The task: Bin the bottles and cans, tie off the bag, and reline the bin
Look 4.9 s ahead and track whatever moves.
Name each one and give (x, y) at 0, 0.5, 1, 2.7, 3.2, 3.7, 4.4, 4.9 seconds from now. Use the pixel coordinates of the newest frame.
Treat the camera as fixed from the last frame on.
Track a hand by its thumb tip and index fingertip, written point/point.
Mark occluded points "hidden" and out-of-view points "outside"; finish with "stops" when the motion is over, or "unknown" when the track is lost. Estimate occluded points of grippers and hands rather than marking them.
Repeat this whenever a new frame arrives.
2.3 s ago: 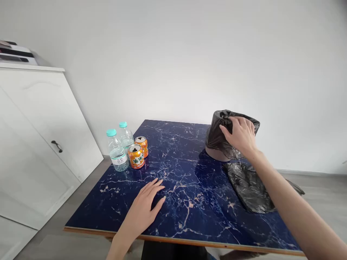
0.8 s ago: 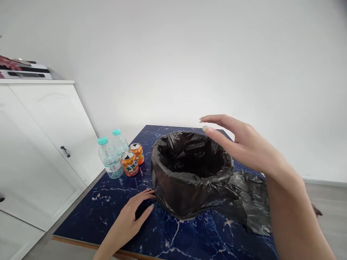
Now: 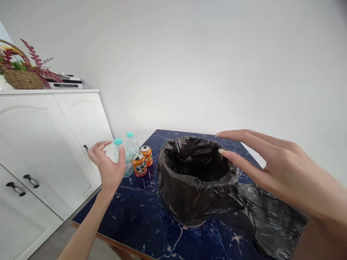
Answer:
clear bottle with teal cap: (124, 159) (120, 161) (151, 123) (182, 164) (183, 161) stops
clear bottle with teal cap: (132, 146) (132, 146) (132, 146) (132, 146) (132, 146) (133, 147) (196, 132) (202, 162)
left hand: (122, 148)/(111, 141) (116, 146)/(107, 140) (115, 103)/(91, 73) (187, 160)/(188, 153) (156, 123)/(154, 120) (135, 135)/(137, 132) (190, 107)/(195, 89) (209, 155)/(212, 143)
right hand: (227, 155)/(214, 137) (212, 149)/(204, 133) (208, 133)/(198, 129) (207, 135)/(197, 132) (211, 132)/(203, 129) (210, 135)/(203, 128) (212, 133)/(203, 128) (211, 136)/(196, 134)

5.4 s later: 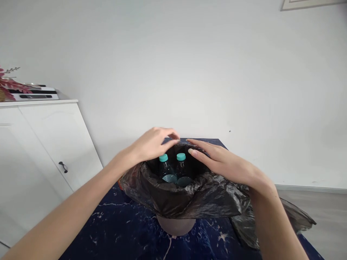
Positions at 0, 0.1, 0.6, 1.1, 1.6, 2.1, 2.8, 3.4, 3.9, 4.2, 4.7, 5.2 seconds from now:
orange soda can: (120, 174) (120, 174) (121, 179) (134, 172) (169, 153) (192, 174) hidden hidden hidden hidden hidden hidden
orange soda can: (130, 163) (130, 163) (130, 163) (130, 163) (130, 163) (130, 163) (130, 163) (126, 152) (165, 157) (173, 173) (175, 180) (175, 180)
left hand: (178, 142)/(179, 142) (163, 134)/(164, 135) (132, 166)/(124, 159) unknown
right hand: (189, 151)/(183, 140) (190, 151)/(186, 139) (188, 154)/(186, 139) (187, 156)/(184, 141) (188, 158)/(184, 138) (194, 150)/(189, 135) (190, 176)/(182, 147) (197, 206)/(179, 154) (196, 202)/(180, 152) (197, 201)/(181, 151) (199, 200)/(183, 151) (198, 143)/(195, 141)

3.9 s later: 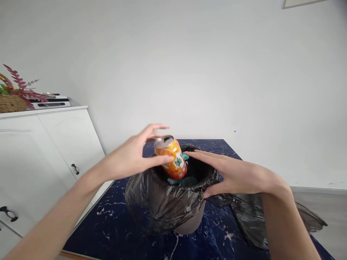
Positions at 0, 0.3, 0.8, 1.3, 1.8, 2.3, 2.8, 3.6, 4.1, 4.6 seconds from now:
black bin liner: (173, 200) (173, 200) (173, 200) (173, 200) (173, 200) (173, 200) (173, 200) (175, 198) (176, 197) (167, 175)
orange soda can: (171, 157) (179, 173) (180, 180) (180, 180) (180, 180) (180, 180) (180, 180) (180, 180) (180, 180) hidden
left hand: (172, 158)/(168, 129) (184, 185)/(186, 153) (171, 154)/(169, 146) (148, 156)/(151, 156) (149, 153)/(149, 148) (141, 159)/(144, 159) unknown
right hand: (200, 198)/(185, 152) (202, 197)/(186, 152) (203, 197)/(187, 152) (202, 144)/(199, 141) (206, 151)/(206, 154) (214, 161)/(206, 169) (219, 162)/(216, 156) (233, 164)/(230, 159) (224, 192)/(219, 191) (228, 156)/(213, 149)

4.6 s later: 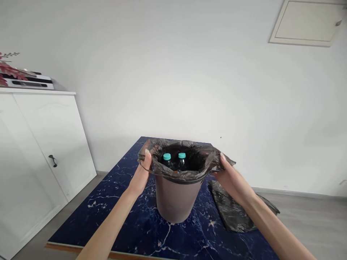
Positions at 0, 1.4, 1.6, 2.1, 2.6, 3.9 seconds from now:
black bin liner: (180, 165) (184, 162) (186, 160) (185, 150) (185, 158) (189, 158)
clear bottle with teal cap: (168, 162) (168, 162) (168, 162) (174, 152) hidden hidden
clear bottle with teal cap: (182, 161) hidden hidden (186, 153) hidden hidden
left hand: (148, 151)/(158, 145) (153, 167)/(154, 157) (159, 154)/(159, 148) (149, 124)/(164, 125) (152, 124)/(156, 129) (185, 145)/(184, 156)
right hand: (221, 155)/(209, 149) (225, 182)/(210, 161) (214, 158)/(206, 144) (223, 131)/(209, 133) (222, 122)/(211, 128) (201, 124)/(194, 132)

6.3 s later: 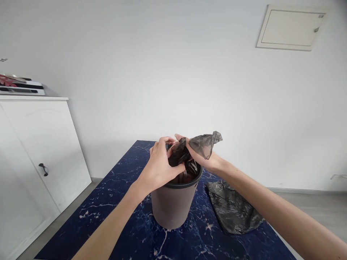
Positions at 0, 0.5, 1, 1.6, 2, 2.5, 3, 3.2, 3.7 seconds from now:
black bin liner: (184, 157) (183, 165) (186, 163) (177, 166) (175, 167) stops
left hand: (184, 164)/(175, 143) (175, 153)/(180, 158) (176, 159)/(178, 157) (180, 151)/(177, 154) (172, 148)/(166, 153) (175, 144)/(170, 149) (179, 150)/(173, 164) (175, 147)/(172, 157) (168, 143)/(158, 157)

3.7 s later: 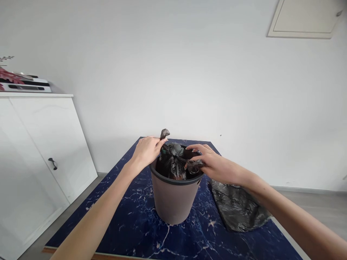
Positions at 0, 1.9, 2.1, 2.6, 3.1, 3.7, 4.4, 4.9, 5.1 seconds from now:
mauve waste bin: (175, 195) (175, 181) (169, 175) (159, 171) (155, 169) stops
black bin liner: (175, 162) (226, 141) (220, 155) (218, 161) (217, 165) stops
spare black plastic bag: (237, 207) (237, 207) (237, 207) (237, 207) (237, 207) (226, 208) hidden (195, 215) (189, 213)
left hand: (170, 138)/(160, 153) (183, 180)/(178, 179) (175, 170)/(171, 170) (164, 164)/(159, 165) (161, 167)/(154, 157) (158, 170)/(148, 155) (182, 197)/(185, 193) (184, 191)/(184, 202) (180, 180)/(181, 197)
right hand: (201, 165)/(188, 170) (242, 126)/(244, 129) (232, 142)/(234, 144) unknown

